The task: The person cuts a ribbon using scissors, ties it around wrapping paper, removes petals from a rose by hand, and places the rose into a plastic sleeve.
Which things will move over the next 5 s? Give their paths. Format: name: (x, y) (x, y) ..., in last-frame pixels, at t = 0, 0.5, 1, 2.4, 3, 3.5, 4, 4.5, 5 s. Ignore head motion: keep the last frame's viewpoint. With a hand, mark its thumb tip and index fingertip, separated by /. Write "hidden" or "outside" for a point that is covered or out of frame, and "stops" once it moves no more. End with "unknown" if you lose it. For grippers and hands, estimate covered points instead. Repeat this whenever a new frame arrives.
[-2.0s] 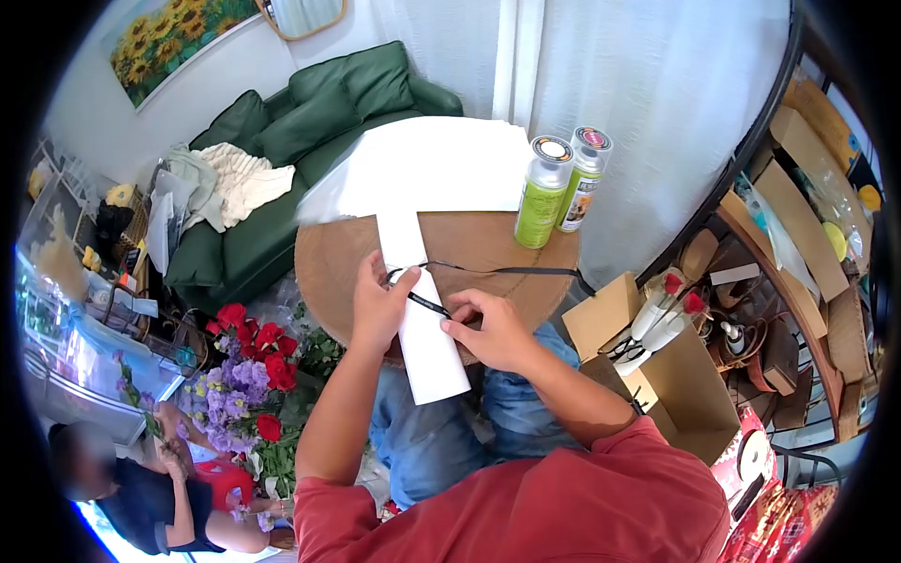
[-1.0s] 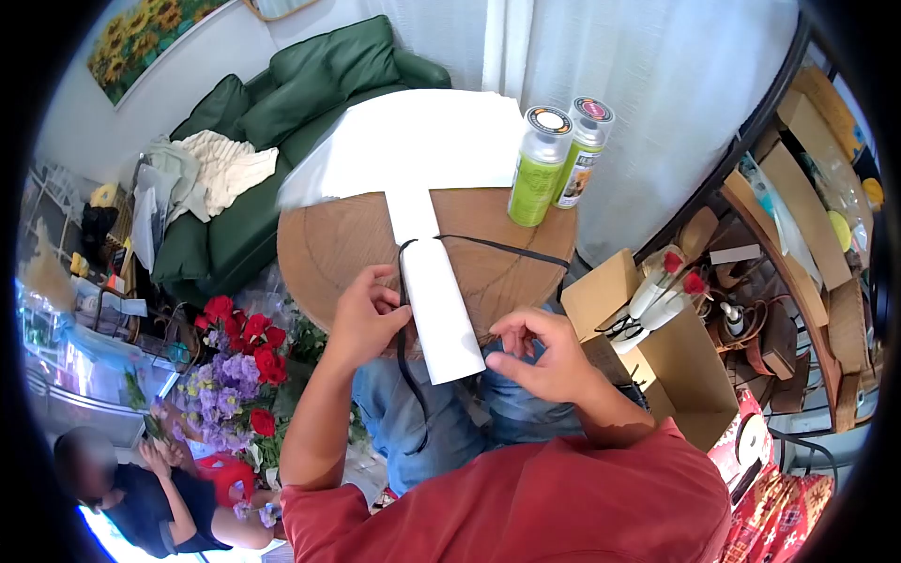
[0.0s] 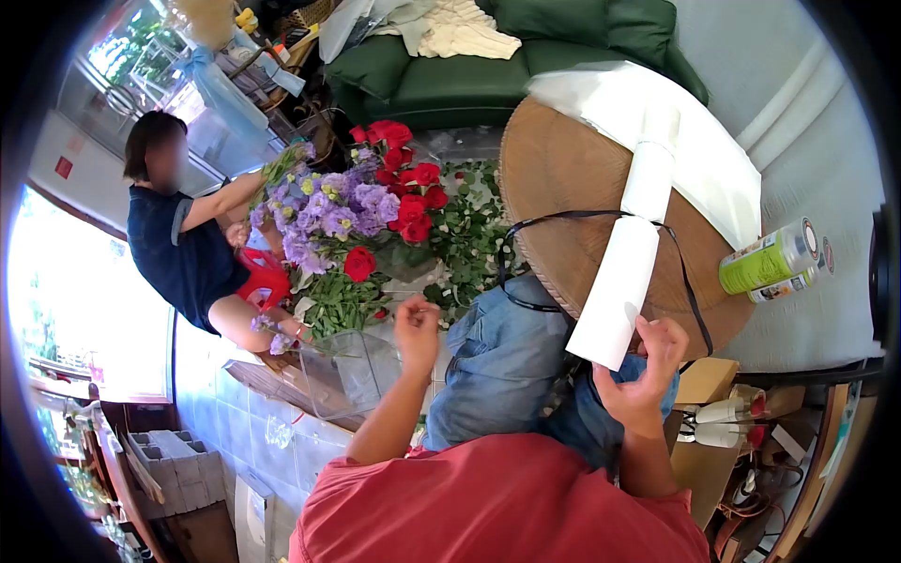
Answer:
long-stemmed red rose: (359, 263) (358, 262) (323, 282) (602, 562) (604, 562) (596, 560) (568, 553) (562, 556) (562, 558)
left hand: (434, 308)/(425, 301) (373, 255)/(368, 253) (340, 269)/(335, 261) (572, 481)/(585, 475) (574, 491)/(588, 483) (547, 482)/(557, 475) (533, 505)/(533, 502) (531, 505)/(528, 499) (532, 501)/(525, 501)
right hand: (603, 360)/(639, 318) (635, 405)/(678, 363) (646, 445)/(690, 404) (576, 492)/(585, 488) (578, 503)/(582, 496) (584, 496)/(585, 498) (567, 499)/(568, 492) stops

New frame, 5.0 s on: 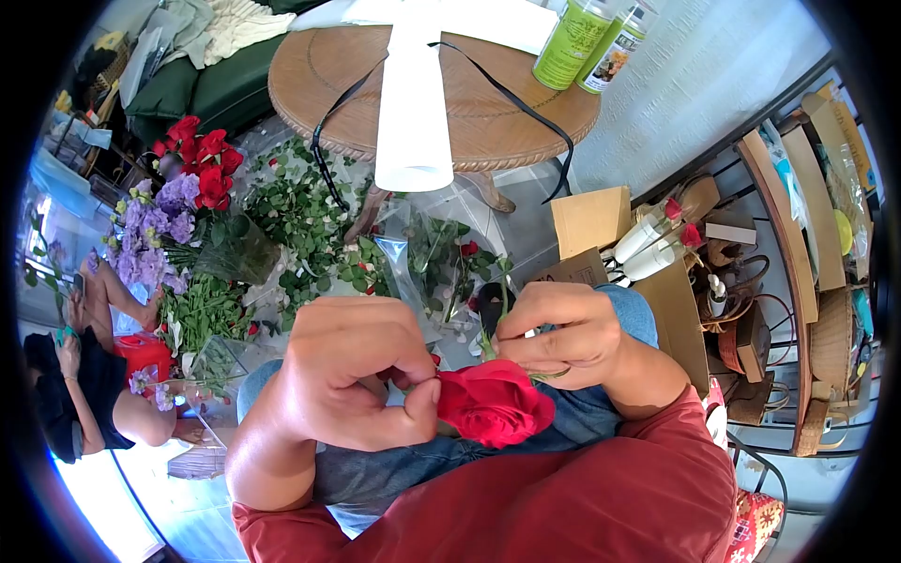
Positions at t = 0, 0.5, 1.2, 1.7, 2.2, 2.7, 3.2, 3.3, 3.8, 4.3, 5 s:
long-stemmed red rose: (496, 401) (510, 393) (507, 370) (494, 378) (493, 409) (489, 417) (523, 299) (532, 263) (524, 173) (539, 143) (488, 99)
red rose petal: (448, 394) (358, 353) hidden hidden hidden hidden hidden hidden hidden hidden hidden
left hand: (432, 379)/(415, 379) (338, 369)/(317, 361) (433, 389)/(433, 343) (532, 410)/(519, 275) (552, 405)/(535, 336) (538, 402)/(533, 356) (504, 349)/(502, 279) (496, 341)/(498, 306) (514, 316)/(512, 306) (500, 313)/(505, 299) (482, 305)/(485, 298)
right hand: (505, 363)/(499, 354) (511, 360)/(508, 345) (499, 355)/(508, 327) (503, 348)/(506, 339) (505, 364)/(506, 347) (489, 367)/(495, 354) (514, 298)/(526, 281) (514, 289)/(530, 267) (527, 266)/(524, 242) (543, 236)/(521, 228) (534, 257)/(524, 241)

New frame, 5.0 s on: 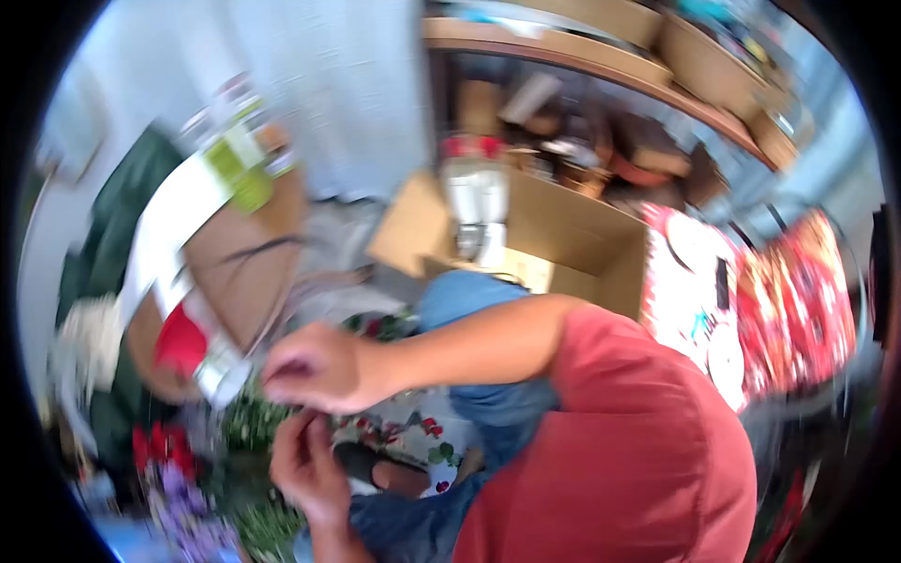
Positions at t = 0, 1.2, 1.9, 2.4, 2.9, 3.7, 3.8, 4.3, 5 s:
white paper wrap with clear plastic sleeve: (180, 293) (180, 293) (180, 293) (180, 293) (180, 293) (199, 316) (201, 314) (252, 389) (379, 452)
black ribbon: (239, 255) (239, 255) (239, 255) (239, 255) (239, 255) (208, 260) (204, 262) (300, 391) (386, 415)
long-stemmed red rose: (183, 342) (185, 236) (122, 237) (90, 254) (59, 286) hidden hidden hidden outside
left hand: (315, 423)/(315, 416) (335, 419)/(327, 410) (345, 422)/(334, 415) (328, 420)/(318, 419) (312, 425)/(309, 423) (222, 469)/(216, 466) (219, 475)/(214, 471) (195, 527)/(188, 524) unknown
right hand: (275, 395)/(275, 382) (277, 399)/(260, 381) (288, 399)/(269, 384) (290, 410)/(281, 396) (289, 425)/(280, 407) (164, 310)/(192, 273) (169, 312)/(189, 281) (312, 433)/(273, 391) (375, 450)/(349, 408)

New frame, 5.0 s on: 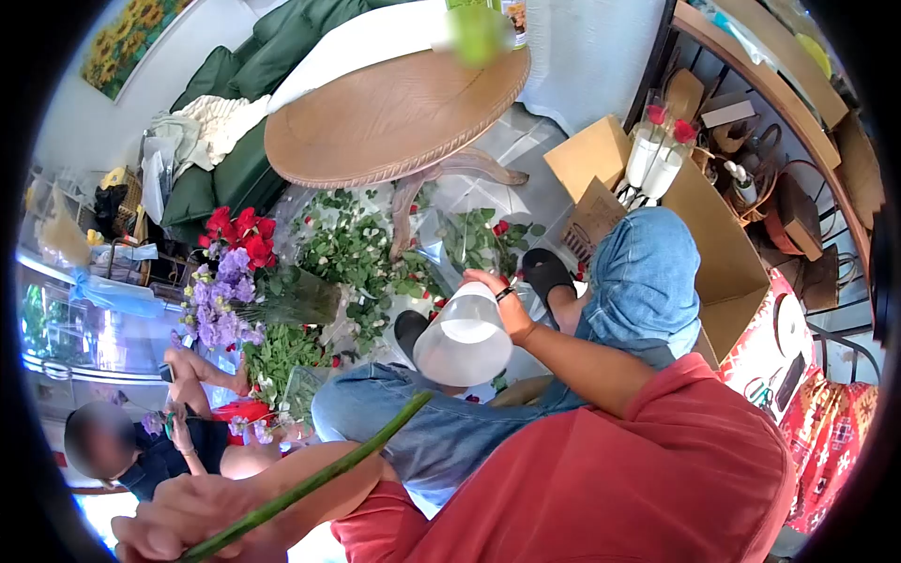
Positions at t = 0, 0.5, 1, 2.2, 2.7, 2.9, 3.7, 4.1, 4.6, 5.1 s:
white paper wrap with clear plastic sleeve: (467, 327) (452, 325) (453, 321) (433, 297) (436, 295) (435, 295) (449, 296) (472, 275) (514, 246) (515, 233)
black ribbon: (504, 293) (498, 294) (500, 292) (499, 290) (499, 289) (501, 290) (488, 288) (504, 278) (534, 259) (536, 251)
long-stemmed red rose: (268, 510) (69, 425) (69, 381) (326, 242) (358, 255) (358, 257) (404, 293) (453, 254) (523, 216) (525, 206)
left hand: (114, 514)/(115, 483) (330, 314)/(307, 303) (372, 325)/(356, 311) (371, 283)/(343, 177) (373, 285)/(356, 206) (370, 284)/(349, 210) (408, 273)/(405, 212) (389, 299)/(383, 293) (491, 319)/(480, 313) (508, 300)/(498, 291)
right hand: (464, 324)/(467, 273) (456, 321)/(463, 271) (456, 317)/(464, 269) (462, 313)/(467, 267) (461, 313)/(467, 267) (461, 311)/(469, 266) (455, 306)/(463, 274) (468, 291)/(482, 260) (489, 265)/(512, 241) (489, 254)/(514, 235)

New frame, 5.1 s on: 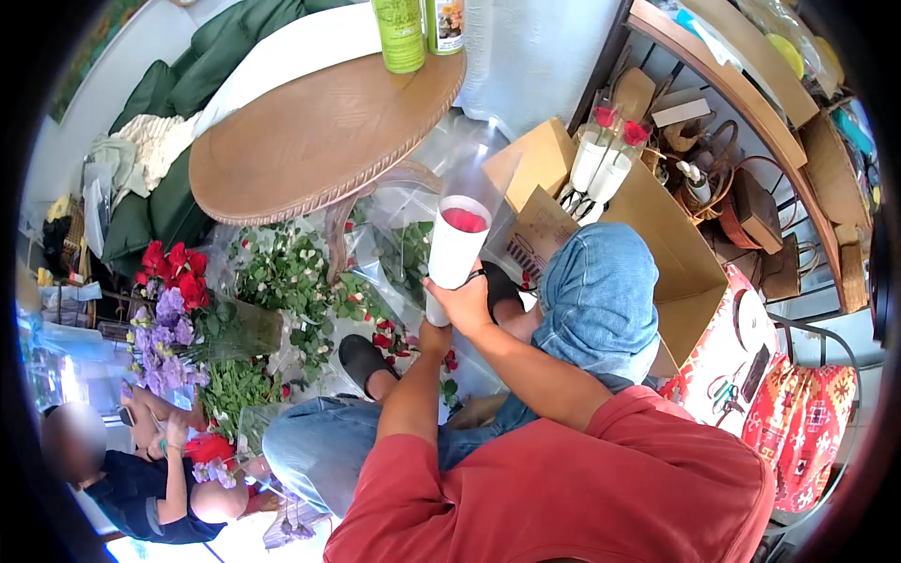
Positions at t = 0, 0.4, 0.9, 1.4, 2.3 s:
white paper wrap with clear plastic sleeve: (453, 253) (418, 228) (302, 145) (304, 133) (304, 133)
black ribbon: (476, 273) (459, 255) (310, 90) (320, 102) (320, 102)
long-stemmed red rose: (463, 221) (413, 187) (370, 273) (351, 240) (360, 247)
left hand: (452, 319)/(441, 310) (450, 306)/(442, 296) (376, 280)/(385, 272) (346, 247)/(365, 248) (338, 378)/(321, 372)
right hand: (426, 281)/(451, 258) (396, 276)/(428, 231) (307, 145)/(333, 205) (358, 225)/(367, 256) (398, 250)/(412, 250)

